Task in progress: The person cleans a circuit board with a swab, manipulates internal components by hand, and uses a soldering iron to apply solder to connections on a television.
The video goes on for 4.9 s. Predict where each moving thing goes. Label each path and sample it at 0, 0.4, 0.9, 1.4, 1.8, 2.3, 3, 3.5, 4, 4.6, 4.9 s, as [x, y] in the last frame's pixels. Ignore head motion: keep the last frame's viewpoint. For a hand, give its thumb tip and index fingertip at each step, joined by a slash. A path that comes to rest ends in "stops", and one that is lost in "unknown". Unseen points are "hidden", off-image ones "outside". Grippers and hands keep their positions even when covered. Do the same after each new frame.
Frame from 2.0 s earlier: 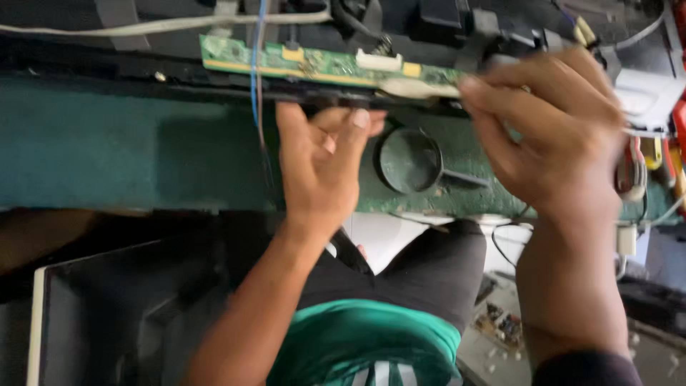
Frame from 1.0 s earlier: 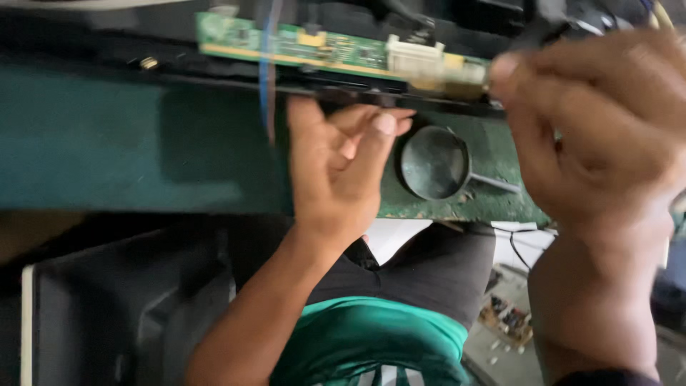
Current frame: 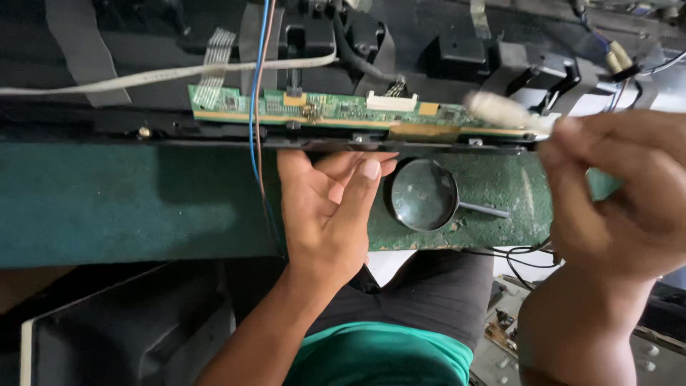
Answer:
white toothbrush: [538, 123] [430, 133] [470, 114] [526, 222] [533, 204] [664, 222] hidden hidden hidden hidden hidden
left hand: [373, 171]/[334, 129] [374, 173]/[330, 126] [371, 174]/[332, 138] [370, 182]/[335, 141] [372, 178]/[334, 135] [377, 175]/[352, 163] [359, 169]/[316, 164] [339, 159]/[309, 172] [338, 161]/[302, 151] [351, 167]/[312, 167] [359, 157]/[323, 166]
right hand: [549, 131]/[570, 143] [466, 127]/[457, 145] [490, 119]/[497, 130] [539, 234]/[545, 231] [548, 218]/[551, 220] [677, 252]/[680, 241] [607, 228]/[623, 231] [524, 236]/[513, 220] outside outside outside

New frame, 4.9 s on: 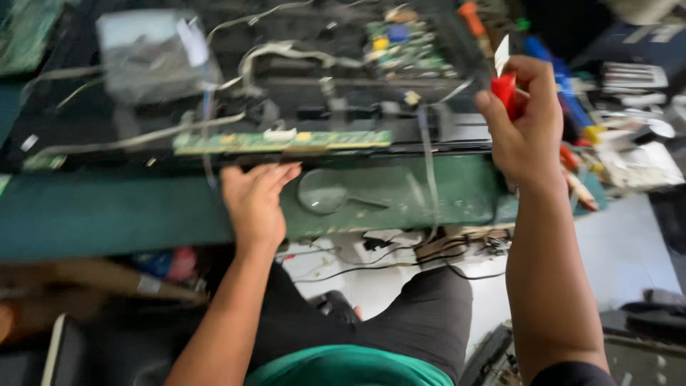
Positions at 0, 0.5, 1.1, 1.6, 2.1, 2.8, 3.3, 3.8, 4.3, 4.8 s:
red utility knife: [504, 92] [329, 144] [296, 144] [290, 146] stops
left hand: [278, 173]/[258, 182] [274, 169]/[255, 181] [269, 165]/[256, 153] stops
right hand: [481, 98]/[505, 78] [338, 151]/[328, 136] [303, 143]/[303, 139] [294, 142]/[298, 143] [288, 145]/[303, 145] stops

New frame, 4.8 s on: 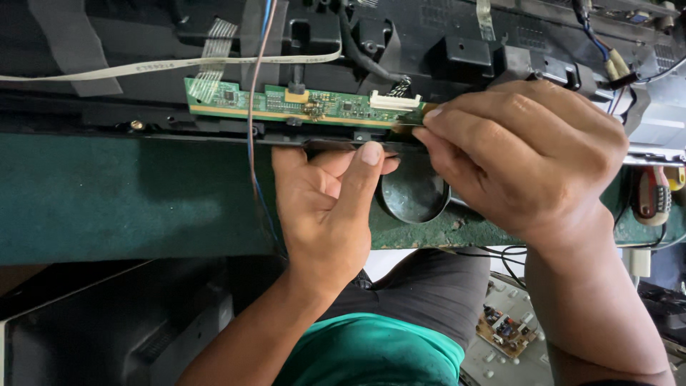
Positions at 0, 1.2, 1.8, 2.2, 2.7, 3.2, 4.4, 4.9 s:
red utility knife: [418, 125] [420, 119] [419, 121] [418, 123] [424, 128] [421, 123] [421, 120] [447, 124]
right hand: [420, 123]/[441, 132] [422, 119]/[442, 131] [422, 118]/[440, 129] [422, 120]/[443, 132] [433, 125]/[446, 131] [427, 122]/[439, 126] [427, 120]/[442, 125] [452, 118]/[467, 128]

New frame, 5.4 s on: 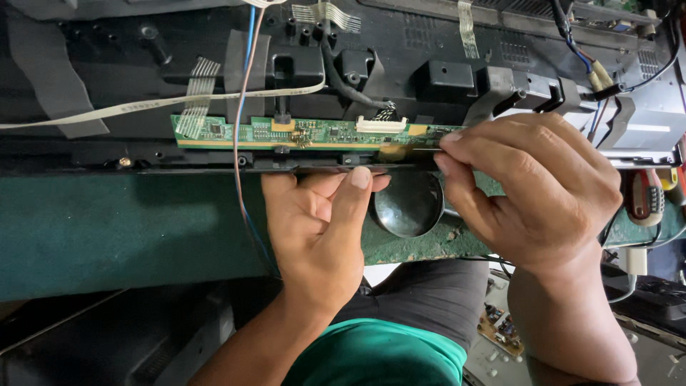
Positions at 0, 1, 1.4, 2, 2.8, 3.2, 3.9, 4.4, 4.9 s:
red utility knife: [436, 149] [409, 147] stops
left hand: [364, 181]/[331, 154] [364, 181]/[321, 143] [364, 182]/[321, 143] [364, 180]/[323, 146] [363, 179]/[325, 144] [364, 180]/[326, 145] [364, 179]/[327, 148] [366, 179]/[323, 138] [364, 180]/[323, 145]
right hand: [447, 144]/[455, 151] [422, 147]/[429, 150] [417, 141]/[435, 150] [418, 140]/[431, 151] [420, 137]/[431, 153] [421, 143]/[429, 153] [423, 142]/[432, 154] [418, 138]/[432, 154] [415, 140]/[431, 153]

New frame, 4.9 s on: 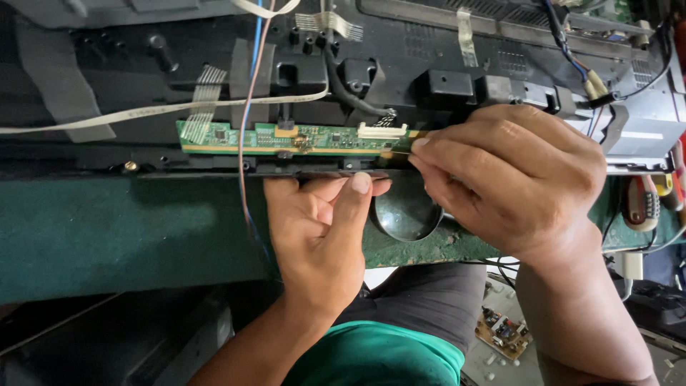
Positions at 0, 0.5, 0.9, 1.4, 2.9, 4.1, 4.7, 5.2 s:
red utility knife: [407, 153] [417, 151] [432, 141] stops
right hand: [414, 145]/[430, 158] [430, 150]/[442, 157] [440, 178]/[424, 160] [437, 162]/[422, 160] [432, 173]/[424, 165] [432, 174]/[423, 159] stops

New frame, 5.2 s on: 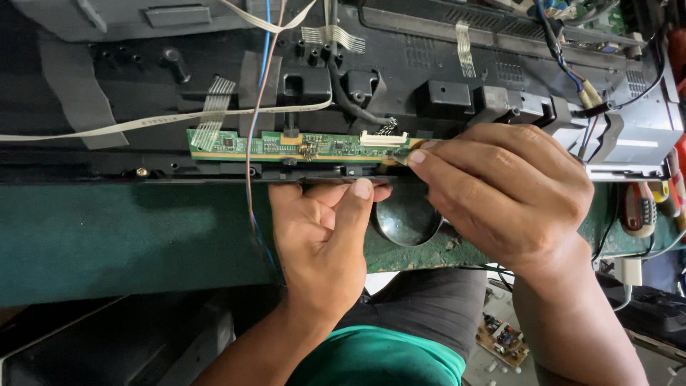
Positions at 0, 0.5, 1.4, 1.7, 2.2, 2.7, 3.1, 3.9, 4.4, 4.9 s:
red utility knife: [428, 148] [427, 148] [426, 148] [426, 148] [425, 148] [423, 148] [423, 149] [602, 175] [666, 189] outside
left hand: [366, 190]/[332, 163] [365, 192]/[336, 175] [365, 191]/[328, 161] [368, 192]/[330, 158] [364, 194]/[330, 208] [365, 190]/[330, 160] [366, 192]/[331, 159] [361, 192]/[325, 168] [358, 206]/[350, 150] [340, 175]/[303, 177]
right hand: [432, 185]/[419, 167] [432, 187]/[420, 166] [433, 190]/[419, 169] [429, 187]/[420, 168] [428, 186]/[420, 171] [428, 184]/[418, 169] [427, 194]/[417, 171] [589, 174]/[598, 161] outside outside

